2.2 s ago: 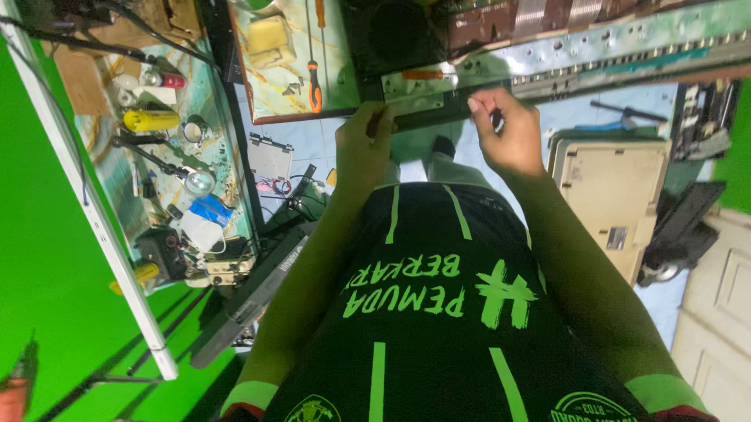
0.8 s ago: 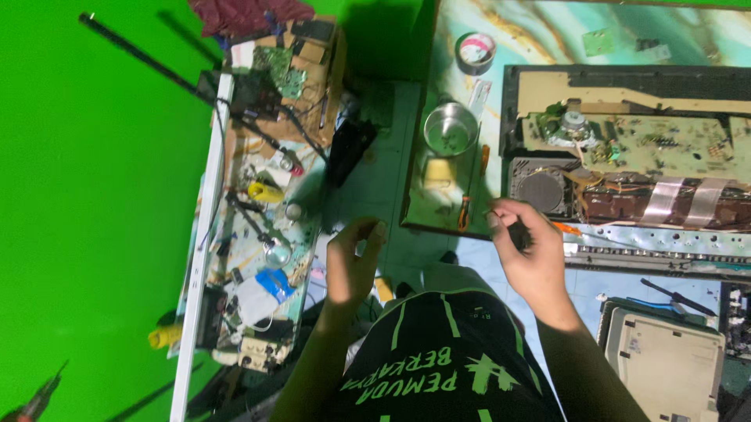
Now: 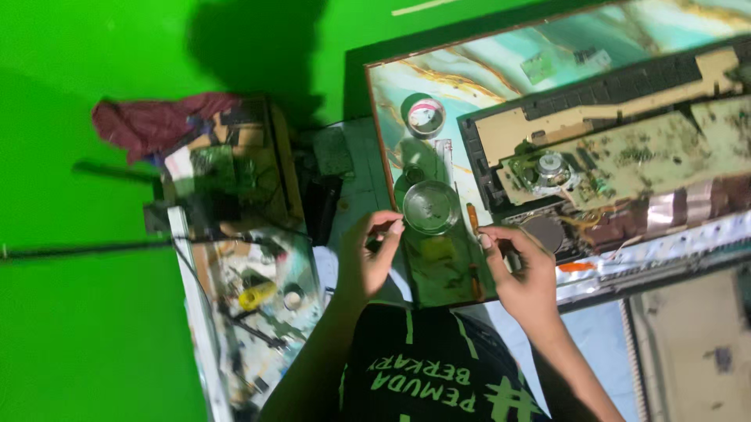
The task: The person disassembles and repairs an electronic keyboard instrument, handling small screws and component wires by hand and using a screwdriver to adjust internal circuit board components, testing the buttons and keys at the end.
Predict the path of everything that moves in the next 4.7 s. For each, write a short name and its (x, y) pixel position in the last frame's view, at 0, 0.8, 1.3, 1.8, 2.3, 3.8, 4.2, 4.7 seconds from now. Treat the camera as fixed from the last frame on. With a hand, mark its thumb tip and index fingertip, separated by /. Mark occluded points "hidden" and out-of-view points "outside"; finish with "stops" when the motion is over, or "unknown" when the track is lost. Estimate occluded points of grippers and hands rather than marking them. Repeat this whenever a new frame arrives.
left hand: (399, 226)/(398, 217) (398, 160)/(399, 153) (406, 155)/(420, 147) (407, 149)/(426, 137) (406, 149)/(430, 141) (427, 121)/(420, 132) (415, 127)/(405, 139) (414, 126)/(410, 136)
right hand: (487, 243)/(487, 231) (444, 187)/(449, 183) (430, 158)/(437, 155) (422, 166)/(424, 161) (416, 169)/(421, 169) (422, 132)/(425, 134) (412, 167)/(413, 174) (410, 165)/(413, 169)

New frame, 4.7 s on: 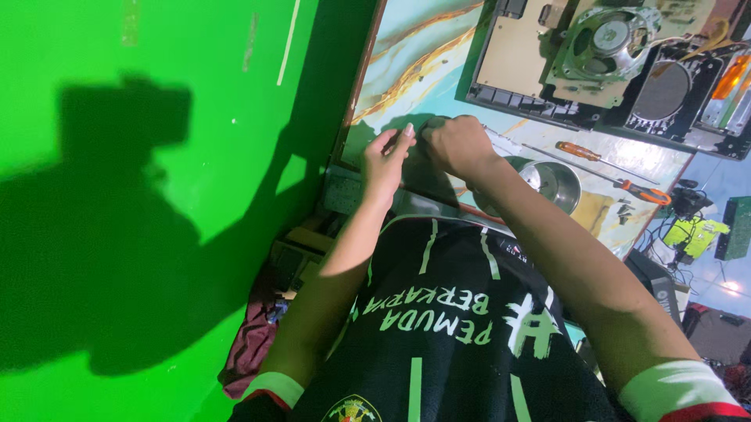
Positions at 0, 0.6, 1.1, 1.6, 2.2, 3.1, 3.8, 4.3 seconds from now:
left hand: (411, 129)/(412, 135) (402, 126)/(410, 129) (405, 119)/(417, 118) (480, 123)/(499, 128) (603, 165)/(618, 197) (704, 172)/outside (691, 175)/outside (638, 164)/(725, 177)
right hand: (438, 150)/(441, 148) (437, 145)/(441, 148) (442, 138)/(445, 132) (487, 172)/(494, 155) (638, 226)/(657, 206) (696, 226)/(725, 212) (688, 236)/(708, 221) (676, 252)/(678, 231)

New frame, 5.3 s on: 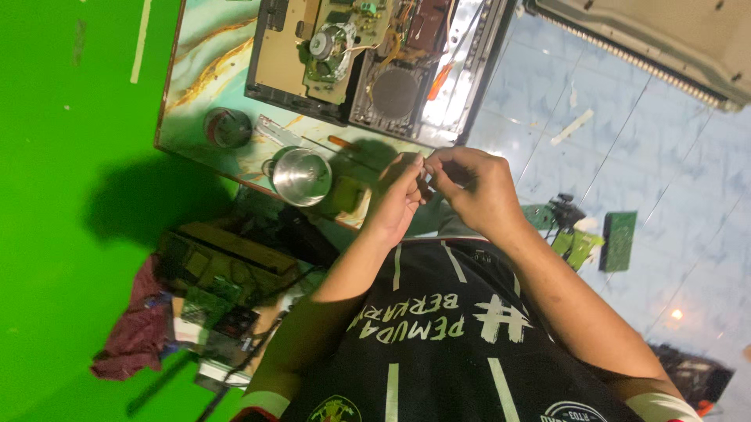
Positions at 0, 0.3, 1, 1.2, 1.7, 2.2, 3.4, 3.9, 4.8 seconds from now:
left hand: (417, 159)/(418, 167) (463, 155)/(465, 153) (460, 128)/(461, 127) (453, 121)/(454, 118) (463, 99)/(464, 97) (461, 97)/(439, 90) (461, 82)/(436, 71) (456, 81)/(435, 70) (462, 82)/(450, 73)
right hand: (435, 171)/(434, 161) (481, 152)/(473, 144) (477, 125)/(471, 122) (468, 115)/(465, 107) (483, 88)/(473, 80) (480, 72)/(483, 70) (474, 67)/(467, 69) (475, 68)/(468, 72) (460, 76)/(454, 79)

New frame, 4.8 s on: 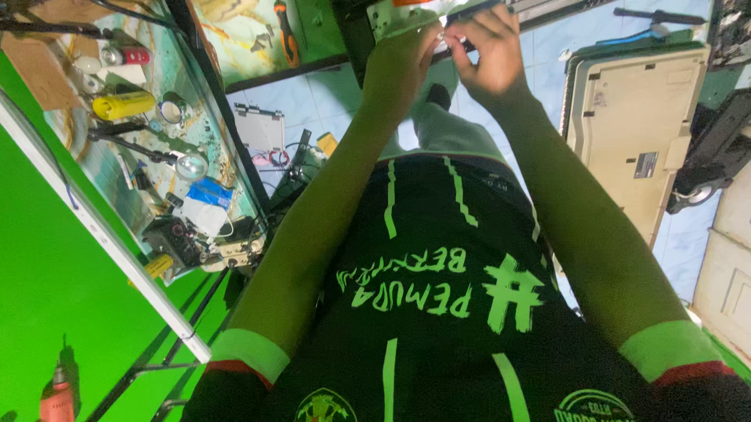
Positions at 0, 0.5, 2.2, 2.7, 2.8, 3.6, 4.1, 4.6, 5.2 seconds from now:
left hand: (443, 35)/(445, 14) (443, 26)/outside (446, 29)/(443, 16) (439, 30)/(442, 4) (445, 26)/(444, 7) (444, 31)/(442, 17) (446, 42)/(442, 19) (362, 19)/(404, 6) (380, 18)/outside

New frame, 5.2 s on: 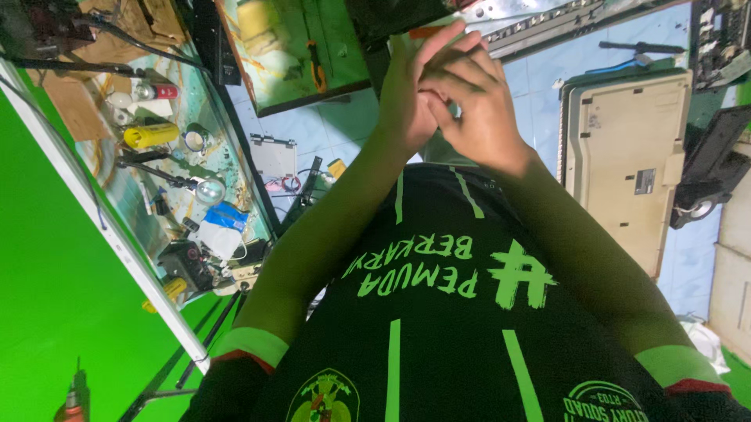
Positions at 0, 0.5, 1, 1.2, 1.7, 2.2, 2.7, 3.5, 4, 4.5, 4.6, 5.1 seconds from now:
left hand: (398, 50)/(463, 24) (428, 87)/(432, 95) (439, 101)/(445, 99) (448, 99)/(451, 90) (446, 76)/(440, 53) (455, 71)/(446, 38) (450, 66)/(447, 37) unknown
right hand: (430, 98)/(424, 83) (437, 116)/(440, 108) (443, 113)/(442, 107) (448, 100)/(446, 95) (457, 67)/(458, 63) (459, 68)/(453, 67) (459, 61)/(456, 58) (456, 64)/(453, 56) (453, 59)/(454, 49) (458, 57)/(458, 46) (458, 54)/(459, 48) (473, 40)/(471, 30)

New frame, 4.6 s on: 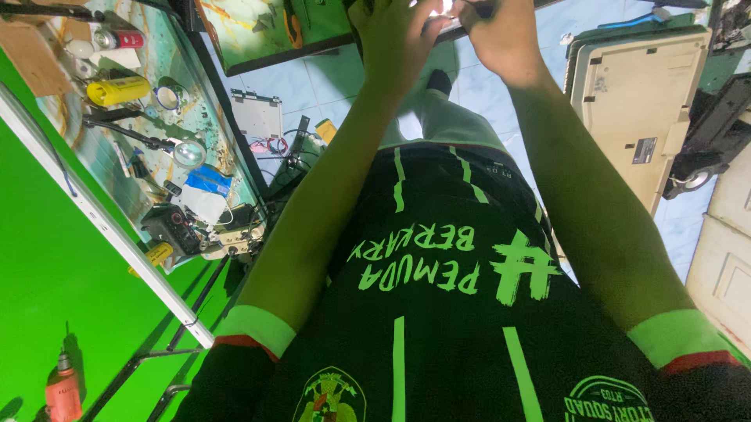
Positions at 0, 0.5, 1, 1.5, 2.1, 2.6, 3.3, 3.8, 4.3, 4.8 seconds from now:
screwdriver with translucent orange handle: outside outside outside outside outside (596, 14) (591, 31) (595, 15) (571, 20) outside
left hand: (449, 13)/outside (438, 31)/outside (431, 38)/(423, 9) (476, 12)/outside (446, 13)/outside (442, 28)/(431, 0) (452, 12)/outside (458, 12)/(447, 0) (452, 15)/outside (435, 22)/outside
right hand: (456, 5)/outside outside outside (509, 2)/outside outside (473, 17)/(470, 18) (474, 11)/(468, 10) (473, 8)/(470, 7) (466, 12)/(464, 9) (452, 16)/(452, 12)

